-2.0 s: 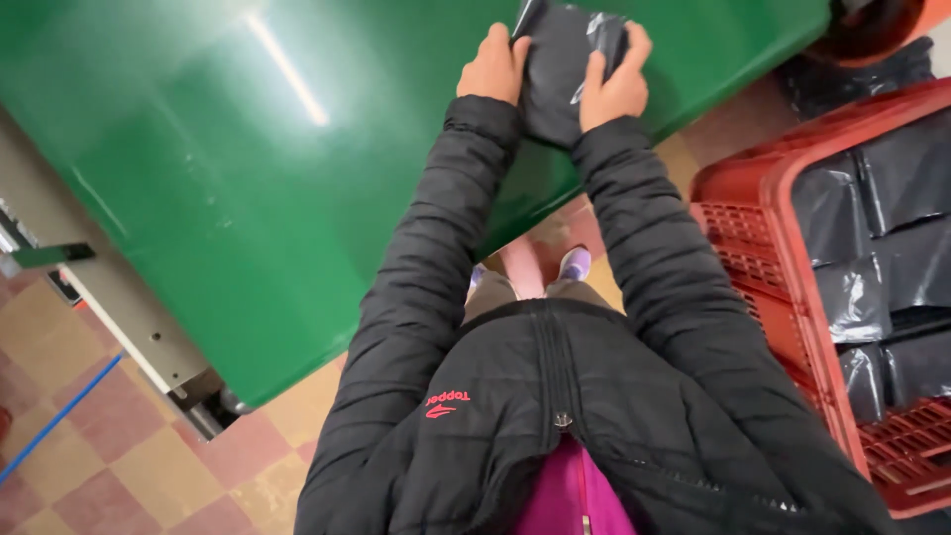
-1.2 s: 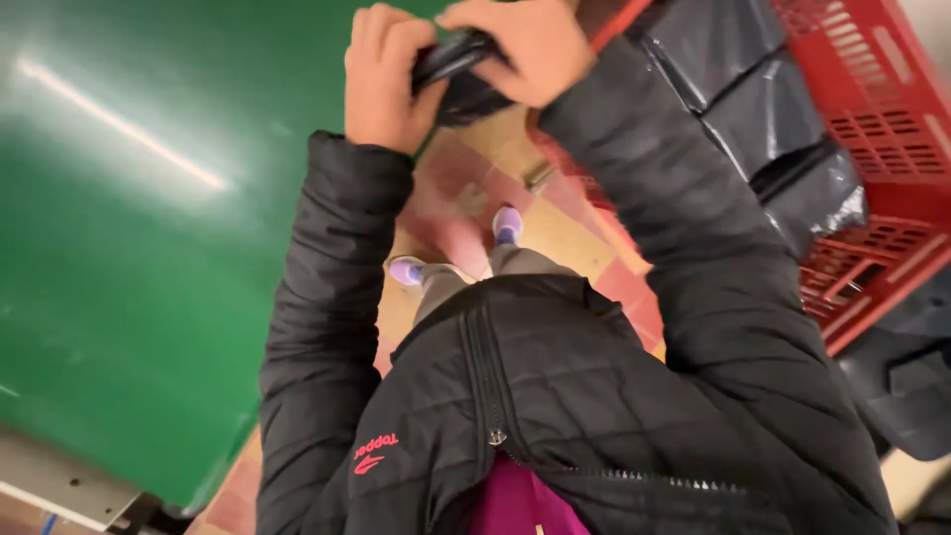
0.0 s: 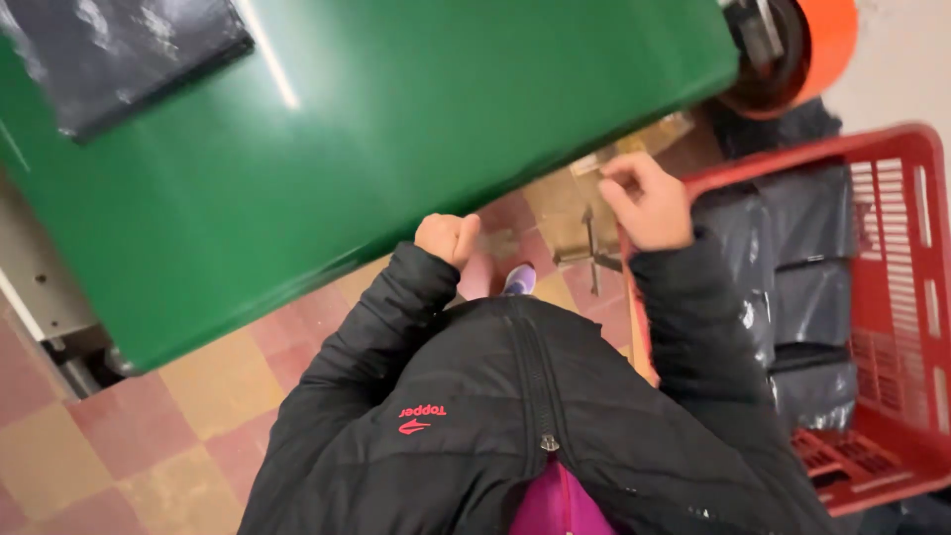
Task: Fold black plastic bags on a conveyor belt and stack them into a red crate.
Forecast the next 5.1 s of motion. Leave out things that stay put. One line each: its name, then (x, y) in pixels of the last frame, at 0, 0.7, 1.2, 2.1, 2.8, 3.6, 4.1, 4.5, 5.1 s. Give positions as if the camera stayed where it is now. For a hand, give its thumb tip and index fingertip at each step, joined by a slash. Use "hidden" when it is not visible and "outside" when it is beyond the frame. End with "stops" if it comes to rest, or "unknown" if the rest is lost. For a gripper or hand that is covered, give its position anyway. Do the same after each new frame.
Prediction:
black plastic bag: hidden (495, 93) (508, 78) (522, 41) (533, 43) (533, 72) (515, 73) (498, 8) (498, 8)
black plastic bag: (126, 48) (126, 48) (126, 48) (126, 48) (126, 48) (126, 48) (126, 48) (126, 48) (144, 106)
left hand: (473, 220)/(463, 244) (488, 246)/(495, 212) (482, 230)/(484, 216) (429, 36)/(408, 46) (403, 55)/(462, 40) (507, 161)/(501, 153) (472, 63)/(459, 67) (376, 140)/(345, 110) (212, 234)/(203, 253)
right hand: (607, 183)/(614, 172) (621, 121)/(654, 95) (695, 99)/(691, 82) outside (601, 7)/outside (505, 172)/(486, 151) (542, 97)/(532, 80) (411, 129)/(387, 108) (324, 178)/(294, 177)

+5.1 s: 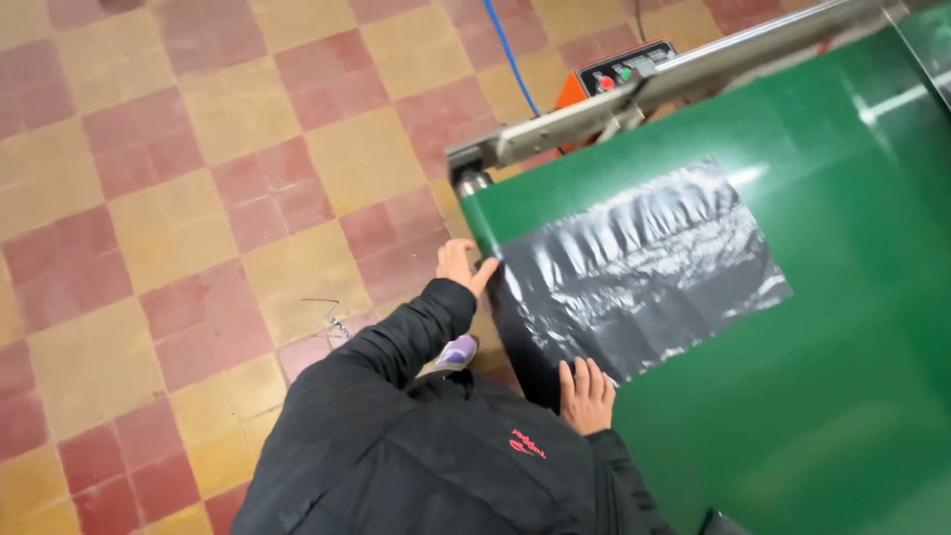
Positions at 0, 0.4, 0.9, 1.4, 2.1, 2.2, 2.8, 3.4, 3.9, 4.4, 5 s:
black plastic bag: (725, 525) (725, 525) (725, 525) (725, 525) (725, 525) (725, 525) (725, 525) (725, 525) (725, 525) (699, 516) (711, 509)
black plastic bag: (636, 279) (640, 258) (707, 243) (702, 236) (708, 244) (699, 250) (693, 283) (596, 330) (618, 378) (704, 514) (714, 506)
left hand: (494, 263)/(469, 244) (503, 248)/(498, 252) (709, 143)/(714, 165) (692, 179)/(723, 134) (719, 173)/(726, 200) (675, 139)/(690, 178) (618, 246)/(622, 243) (587, 298)/(575, 294) (626, 347)/(629, 338) (716, 472)/(710, 454) (721, 482)/(724, 458)
right hand: (563, 382)/(564, 359) (548, 365)/(562, 332) (742, 322)/(730, 335) (810, 259)/(835, 264) (793, 274)/(808, 268) (764, 303)/(778, 295) (664, 325)/(694, 306) (578, 362)/(583, 351) (595, 394)/(612, 396) outside (707, 532)/outside

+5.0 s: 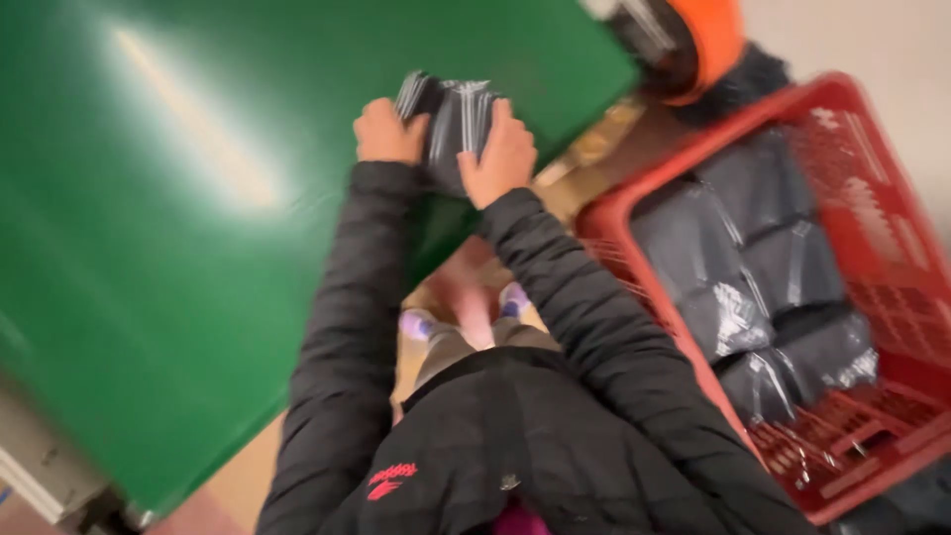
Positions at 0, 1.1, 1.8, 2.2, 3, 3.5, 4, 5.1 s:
black plastic bag: (449, 129) (697, 313) (700, 288) hidden hidden hidden hidden hidden
black plastic bag: hidden hidden (325, 67) (309, 82) (292, 75) (348, 9) outside (352, 78)
left hand: (424, 116)/(392, 114) (576, 237)/(581, 223) (415, 232)/(382, 185) (372, 237)/(369, 223) (278, 183)/(279, 173) outside/(238, 2) outside (341, 151)/(335, 151)
right hand: (464, 154)/(505, 98) (713, 334)/(706, 341) (639, 278)/(677, 262) (698, 261)/(721, 254) (441, 102)/(441, 86) outside outside (362, 139)/(334, 116)

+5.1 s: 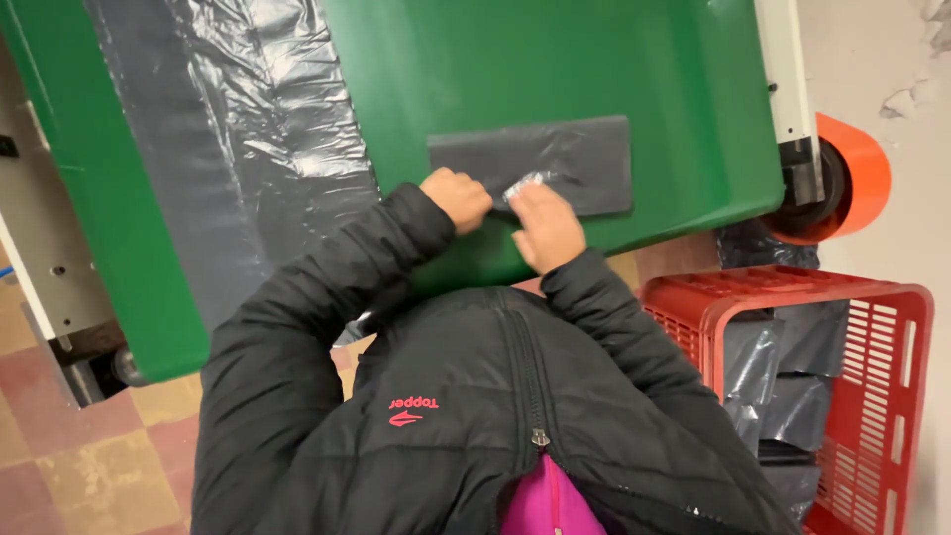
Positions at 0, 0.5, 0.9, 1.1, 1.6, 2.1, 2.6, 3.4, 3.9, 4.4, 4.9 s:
black plastic bag: (532, 168) (566, 182) (546, 186) (477, 228) stops
black plastic bag: (245, 149) (245, 149) (245, 149) (245, 149) (267, 93) (223, 140) (318, 123) (305, 126) (297, 149) (300, 196) (331, 217)
left hand: (476, 212)/(469, 208) (533, 166)/(513, 161) (513, 162)/(497, 151) (416, 193)/(398, 173) (127, 234)/(115, 246) (49, 273)/(40, 259) (155, 81)/(135, 56) (279, 118)/(283, 99) (161, 163)/(141, 120) (257, 269)/(248, 263) (260, 214)/(250, 215)
right hand: (525, 224)/(517, 196) (577, 217)/(578, 193) (574, 220)/(598, 210) (505, 209)/(520, 192) (292, 295)/(250, 247) (299, 274)/(270, 263) (377, 44)/(370, 39) (295, 50)/(288, 28) (312, 198)/(300, 192) (245, 280)/(223, 261) (332, 250)/(328, 233)

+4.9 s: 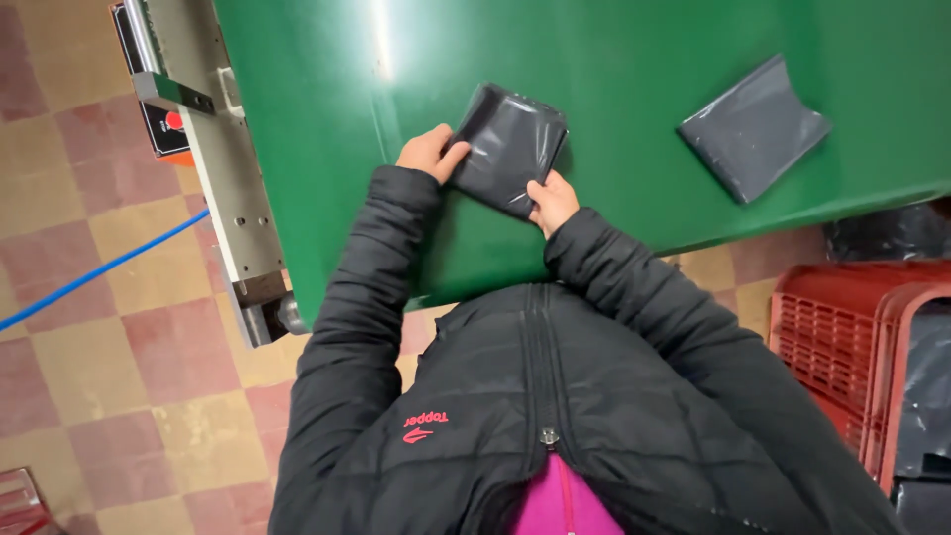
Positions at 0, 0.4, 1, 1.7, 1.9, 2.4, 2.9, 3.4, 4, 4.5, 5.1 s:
black plastic bag: (753, 128) (753, 128) (805, 84) outside outside hidden hidden hidden hidden hidden hidden
black plastic bag: (510, 149) (606, 155) (872, 65) outside outside (902, 477) (916, 467) (876, 476) hidden hidden hidden
black plastic bag: hidden hidden hidden hidden hidden hidden hidden (819, 130) (841, 149) (842, 81) (874, 43)
left hand: (465, 143)/(451, 146) (538, 143)/(526, 129) (754, 50)/(735, 41) (905, 157)/(935, 134) outside outside (930, 293)/(949, 285) (752, 233)/(786, 193) (758, 275)/(776, 258) outside outside
right hand: (529, 181)/(520, 163) (580, 187)/(591, 174) (797, 98)/(842, 84) (928, 173)/outside outside (866, 486)/(867, 493) (849, 473)/(864, 489) (834, 456)/(844, 464) (902, 288)/(909, 266) outside outside

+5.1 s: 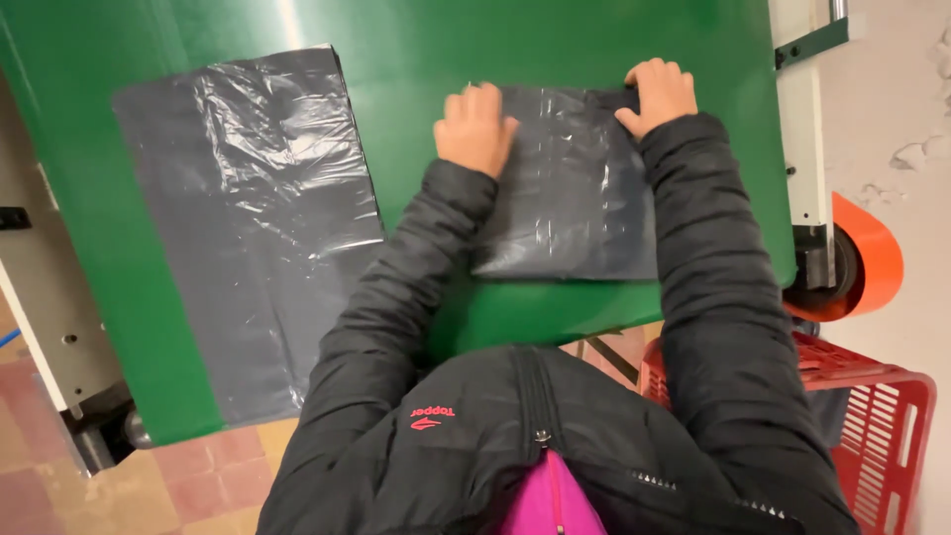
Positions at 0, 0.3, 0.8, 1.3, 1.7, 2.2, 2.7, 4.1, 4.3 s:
black plastic bag: (565, 184) (560, 177) (550, 257) (537, 273) (531, 256) (524, 243) (538, 225) stops
black plastic bag: (253, 223) (253, 223) (253, 223) (253, 223) (253, 223) (253, 223) (226, 195) (277, 86) (282, 96)
left hand: (511, 120)/(495, 99) (597, 238)/(603, 198) (431, 211)/(472, 205) (458, 299)/(455, 297) (503, 247)/(501, 276) (485, 225)/(463, 219) (151, 306)/(156, 310) (175, 53)/(147, 24) (202, 73)/(181, 48)
right hand: (621, 109)/(633, 77) (627, 114)/(632, 99) (594, 304)/(593, 298) (555, 321)/(553, 305) (516, 315)/(507, 302) (536, 273)/(539, 258) (335, 351)/(328, 347) (306, 12)/outside (326, 40)/(338, 9)

